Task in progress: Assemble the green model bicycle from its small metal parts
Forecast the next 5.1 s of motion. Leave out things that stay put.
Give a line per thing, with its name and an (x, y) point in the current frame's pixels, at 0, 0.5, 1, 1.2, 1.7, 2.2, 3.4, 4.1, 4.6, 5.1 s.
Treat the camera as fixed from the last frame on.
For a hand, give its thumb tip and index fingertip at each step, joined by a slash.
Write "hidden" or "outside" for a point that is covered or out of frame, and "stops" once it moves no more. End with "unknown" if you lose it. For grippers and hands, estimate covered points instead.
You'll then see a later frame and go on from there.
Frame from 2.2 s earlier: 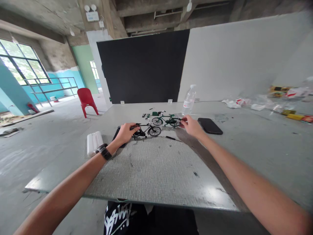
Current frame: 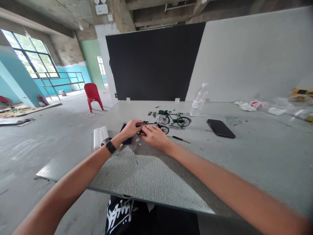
right hand: (143, 135)/(143, 136) (140, 135)/(140, 136) (140, 134)/(140, 135) (139, 134)/(140, 134) (138, 133)/(138, 132) (138, 131)/(138, 131) (137, 134)/(138, 132) (159, 137)/(162, 128) (160, 134)/(162, 126) (162, 135)/(158, 135)

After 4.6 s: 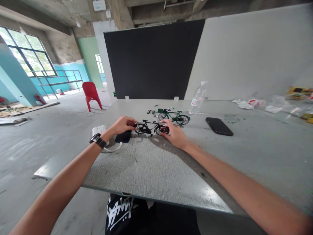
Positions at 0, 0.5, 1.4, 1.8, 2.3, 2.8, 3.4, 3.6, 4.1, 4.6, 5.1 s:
right hand: (159, 132)/(161, 124) (162, 133)/(158, 133) (161, 132)/(159, 131) (162, 130)/(161, 130) (162, 130)/(161, 130) (163, 130)/(162, 130) (161, 130)/(162, 122) (160, 131)/(161, 127) (160, 132)/(161, 130) stops

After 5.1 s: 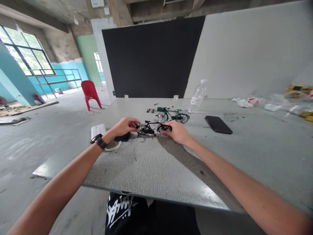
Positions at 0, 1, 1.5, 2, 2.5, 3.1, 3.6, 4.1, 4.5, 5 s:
black model bicycle: (154, 129) (154, 125) (158, 121) (158, 121) (155, 128) stops
left hand: (140, 130)/(141, 125) (139, 126)/(141, 123) (136, 120)/(142, 119) (136, 120)/(143, 119) (141, 128)/(143, 124) (141, 129)/(144, 123) (140, 128)/(142, 123) stops
right hand: (160, 131)/(162, 128) (161, 128)/(162, 124) (168, 122)/(166, 119) (169, 122)/(166, 119) (162, 132)/(163, 129) (162, 131)/(164, 130) (160, 131)/(162, 130) (160, 131)/(162, 129) (160, 131)/(162, 129) (160, 131)/(161, 127)

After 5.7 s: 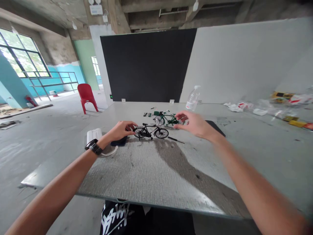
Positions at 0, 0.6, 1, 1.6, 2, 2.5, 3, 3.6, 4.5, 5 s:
black miniature saddlebag: (161, 114) (161, 114) (162, 113) (160, 93) (138, 123) (138, 128) (141, 131) stops
green miniature saddlebag: (156, 113) (156, 113) (156, 113) (156, 113) (156, 113) (156, 113) (156, 113) (156, 113) (171, 107) (182, 102)
right hand: (172, 126)/(174, 118) (168, 111)/(167, 108) (162, 114)/(162, 112) (162, 97)/(161, 94) (140, 124)/(138, 122) (141, 127)/(139, 126) (141, 123)/(141, 120) (161, 110)/(157, 111) unknown

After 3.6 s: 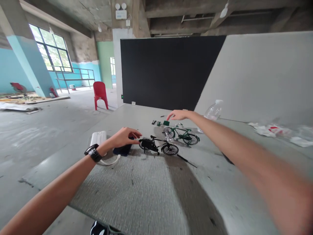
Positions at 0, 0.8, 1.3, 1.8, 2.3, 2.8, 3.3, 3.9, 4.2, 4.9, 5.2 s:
green miniature saddlebag: (166, 123) (184, 120) (199, 117) (196, 134) (194, 134) (193, 135) (192, 136) stops
dark smartphone with white charging cable: (123, 148) (123, 148) (123, 148) (123, 148) (123, 148) (123, 148) (123, 148) (124, 143) stops
left hand: (140, 143)/(142, 137) (140, 144)/(142, 136) (139, 145)/(141, 135) (138, 145)/(141, 135) (138, 145)/(141, 135) (138, 145)/(140, 135) (135, 134)/(136, 132) (134, 140)/(128, 135) (135, 140)/(128, 134) stops

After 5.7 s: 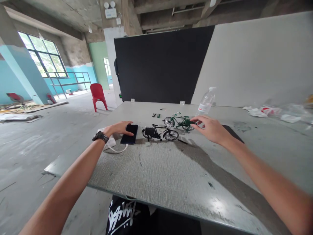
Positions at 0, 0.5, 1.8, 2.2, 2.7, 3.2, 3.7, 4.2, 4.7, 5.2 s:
dark smartphone with white charging cable: (130, 134) (125, 142) (125, 142) (125, 142) (125, 142) (125, 142) (123, 141) stops
right hand: (191, 124)/(190, 122) (188, 127)/(187, 128) (186, 128)/(183, 128) (184, 128)/(180, 127) (163, 147)/(158, 145) (127, 169)/(123, 160) (124, 167)/(120, 159) (122, 165)/(118, 156) (122, 162)/(116, 155) (125, 165)/(122, 160)

